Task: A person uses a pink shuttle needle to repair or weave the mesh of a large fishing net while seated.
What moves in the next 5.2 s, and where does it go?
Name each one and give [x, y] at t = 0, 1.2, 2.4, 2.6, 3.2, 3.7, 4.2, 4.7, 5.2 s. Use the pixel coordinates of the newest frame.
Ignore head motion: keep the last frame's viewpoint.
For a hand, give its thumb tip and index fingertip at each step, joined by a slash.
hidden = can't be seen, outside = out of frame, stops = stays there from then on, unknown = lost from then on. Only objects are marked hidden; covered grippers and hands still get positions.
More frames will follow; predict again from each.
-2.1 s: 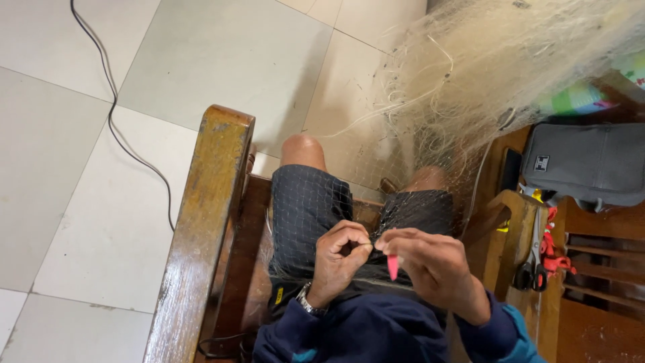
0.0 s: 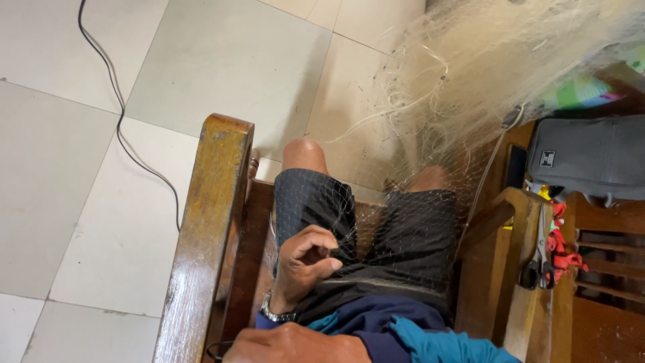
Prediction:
pink shuttle needle: hidden [374, 249] [355, 260] [351, 262] [369, 241] [368, 219] [365, 199] [358, 194] [346, 193]
large translucent fishing net: [464, 106] [465, 108] [481, 102] [491, 114] [498, 115] [473, 109] [480, 95] [480, 96] [473, 111]
left hand: [341, 261]/[336, 251] [348, 231]/[354, 252] [352, 251]/[360, 253] [357, 253]/[368, 235] [374, 215]/[391, 226] [374, 195]/[391, 205] [373, 180]/[392, 186] [364, 172]/[384, 184] [353, 172]/[371, 181]

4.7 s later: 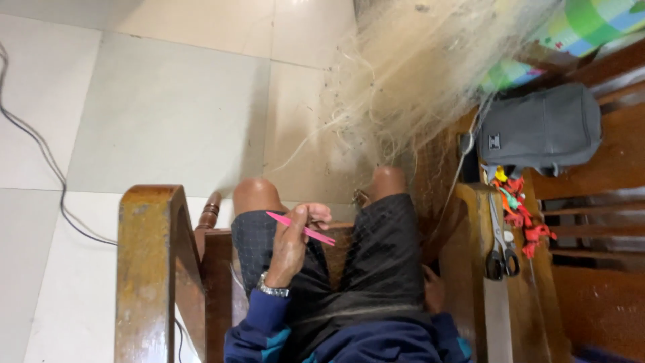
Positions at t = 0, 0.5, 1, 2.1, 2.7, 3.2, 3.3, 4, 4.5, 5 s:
pink shuttle needle: [301, 229] [290, 230] [282, 226] [257, 207] [262, 221] [283, 242] [293, 244] [281, 252] [289, 235] [298, 225]
large translucent fishing net: [408, 101] [406, 116] [396, 111] [391, 117] [384, 111] [398, 109] [393, 104] [401, 97] [396, 94] [393, 102]
left hand: [301, 207]/[327, 212] [293, 208]/[315, 210] [286, 206]/[306, 215] [260, 191]/[282, 200] [265, 202]/[287, 216] [278, 225]/[298, 235] [290, 227]/[309, 237] [282, 232]/[301, 241] [286, 218]/[304, 228] [296, 210]/[314, 220]
right hand: [423, 271]/[420, 263] [425, 285]/[422, 277] [423, 307]/[425, 302] [412, 300]/[412, 297] [392, 306]/[391, 303] [402, 295]/[400, 303] [406, 284]/[400, 288] [408, 248]/[406, 257] [426, 257]/[411, 251] [410, 272]/[406, 266]

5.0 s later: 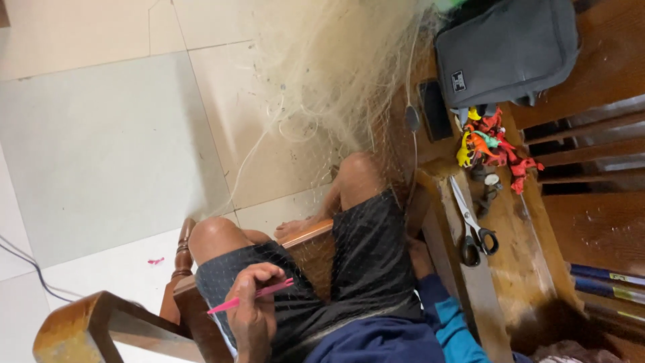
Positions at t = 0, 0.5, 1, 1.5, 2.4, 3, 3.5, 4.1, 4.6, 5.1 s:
pink shuttle needle: [251, 295] [252, 297] [245, 310] [260, 317] [296, 330] [309, 331] [333, 240] [332, 246] [309, 218] [291, 260]
large translucent fishing net: [333, 81] [333, 77] [329, 79] [333, 77] [336, 82] [305, 105] [268, 160] [280, 151] [276, 153] [291, 138]
left hand: [245, 278]/[268, 280] [250, 278]/[274, 281] [242, 290]/[267, 292] [258, 296]/[282, 300] [299, 310]/[321, 307] [311, 341]/[305, 288] [239, 318]/[238, 317] [288, 268]/[293, 272] [262, 288]/[268, 296] [270, 288]/[277, 284]
right hand: [405, 243]/[399, 236] [426, 239]/[424, 229] [408, 219]/[405, 223] [400, 231]/[393, 235] [416, 238]/[426, 218] [331, 326]/[322, 320] [318, 250]/[318, 247] [328, 270]/[318, 236] [315, 226]/[305, 222] [301, 253]/[290, 252]

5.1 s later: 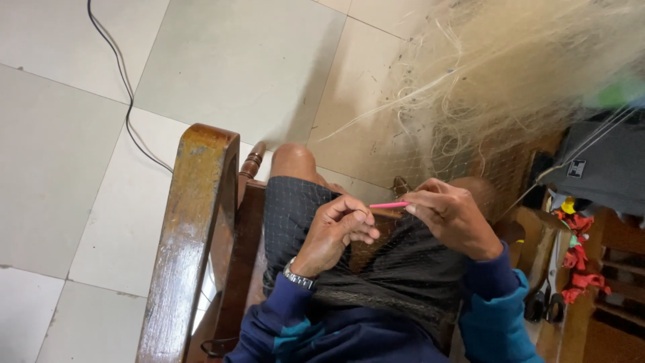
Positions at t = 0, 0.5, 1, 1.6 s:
pink shuttle needle: [395, 205] [384, 225] [330, 265] [424, 148]
left hand: [365, 215]/[370, 217] [371, 223]/[374, 224] [369, 227]/[370, 233] [357, 236]/[358, 242]
right hand: [410, 203]/[398, 198] [398, 219]/[386, 216] [349, 237]/[344, 243] [420, 147]/[416, 146]

